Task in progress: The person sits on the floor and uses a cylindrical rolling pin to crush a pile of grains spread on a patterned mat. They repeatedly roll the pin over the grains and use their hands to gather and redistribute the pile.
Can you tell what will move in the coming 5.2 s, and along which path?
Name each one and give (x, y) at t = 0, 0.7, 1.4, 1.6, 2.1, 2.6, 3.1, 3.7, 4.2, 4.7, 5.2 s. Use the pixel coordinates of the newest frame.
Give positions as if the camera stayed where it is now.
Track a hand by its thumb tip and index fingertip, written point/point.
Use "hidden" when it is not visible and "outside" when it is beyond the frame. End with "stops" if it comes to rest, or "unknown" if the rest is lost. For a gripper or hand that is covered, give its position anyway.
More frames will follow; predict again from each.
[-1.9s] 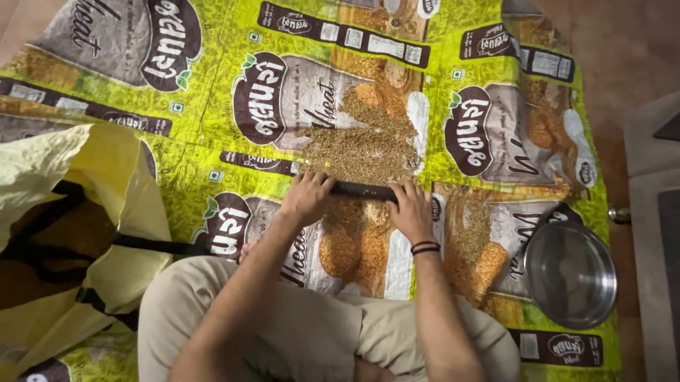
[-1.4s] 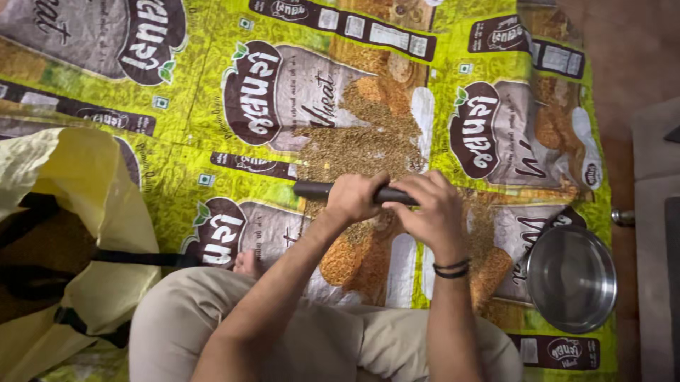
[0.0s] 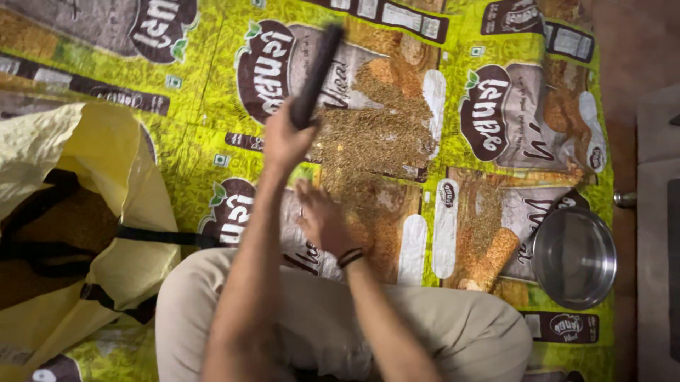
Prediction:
black cylindrical rolling pin: (316, 79) (256, 120) (260, 129) (262, 131) (259, 144) (259, 134) stops
pile of brown grains: (372, 143) (372, 143) (370, 144) (378, 122) stops
left hand: (320, 122)/(305, 110) (253, 149)/(240, 136) (251, 156)/(241, 140) (250, 155)/(247, 140) (287, 206)/(282, 184) (296, 299)/(297, 285) (298, 296)/(303, 285) outside (182, 340)/(159, 320) (163, 352)/(160, 327) (271, 244)/(272, 231)
right hand: (295, 215)/(297, 182) (369, 206)/(366, 188) (347, 215)/(351, 190) (340, 227)/(327, 214) (300, 253)/(296, 248) (302, 224)/(291, 217) (289, 249)/(281, 231) (293, 256)/(286, 257) (315, 256)/(312, 248) (350, 275)/(351, 256) (325, 328)/(330, 314)

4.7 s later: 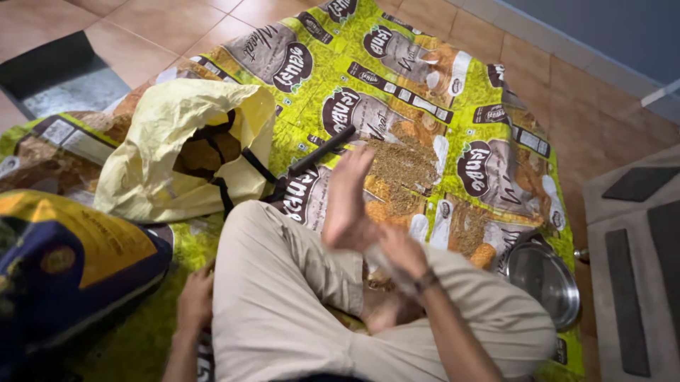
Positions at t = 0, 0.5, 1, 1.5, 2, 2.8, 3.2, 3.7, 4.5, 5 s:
left hand: (217, 285)/(220, 267) (322, 214)/(323, 206) (324, 230)/(323, 221) (334, 229)/(331, 228) (358, 217)/(372, 206) (352, 224)/(356, 223) (340, 192)/(346, 186) (362, 183)/(359, 182) (320, 186)/(325, 170) (345, 265)/(342, 253)
right hand: (377, 235)/(378, 229) (349, 284)/(353, 281) (405, 238)/(406, 240) (401, 286)/(403, 284) (376, 264)/(374, 260) (401, 196)/(400, 192) (386, 223)/(388, 216) (370, 258)/(372, 252) (361, 268)/(363, 267) (347, 261)/(351, 258)

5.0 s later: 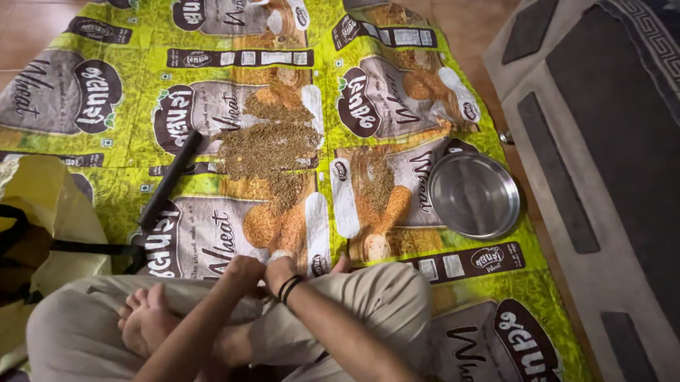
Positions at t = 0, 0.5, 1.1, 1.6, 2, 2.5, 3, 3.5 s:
pile of brown grains: (268, 147) (268, 147) (265, 136) (268, 133) (274, 131) stops
left hand: (263, 295)/(256, 282) (280, 237)/(272, 231) (300, 171)/(287, 151) (345, 178)/(339, 160) (350, 177)/(339, 158) (370, 190)/(372, 166) (322, 201)/(308, 184) (390, 197)/(390, 171)
right hand: (270, 285)/(274, 278) (282, 240)/(282, 238) (359, 154)/(357, 154) (384, 155)/(385, 152) (391, 154)/(391, 152) (404, 155)/(405, 153) (401, 156)/(402, 153) (411, 156)/(411, 153)

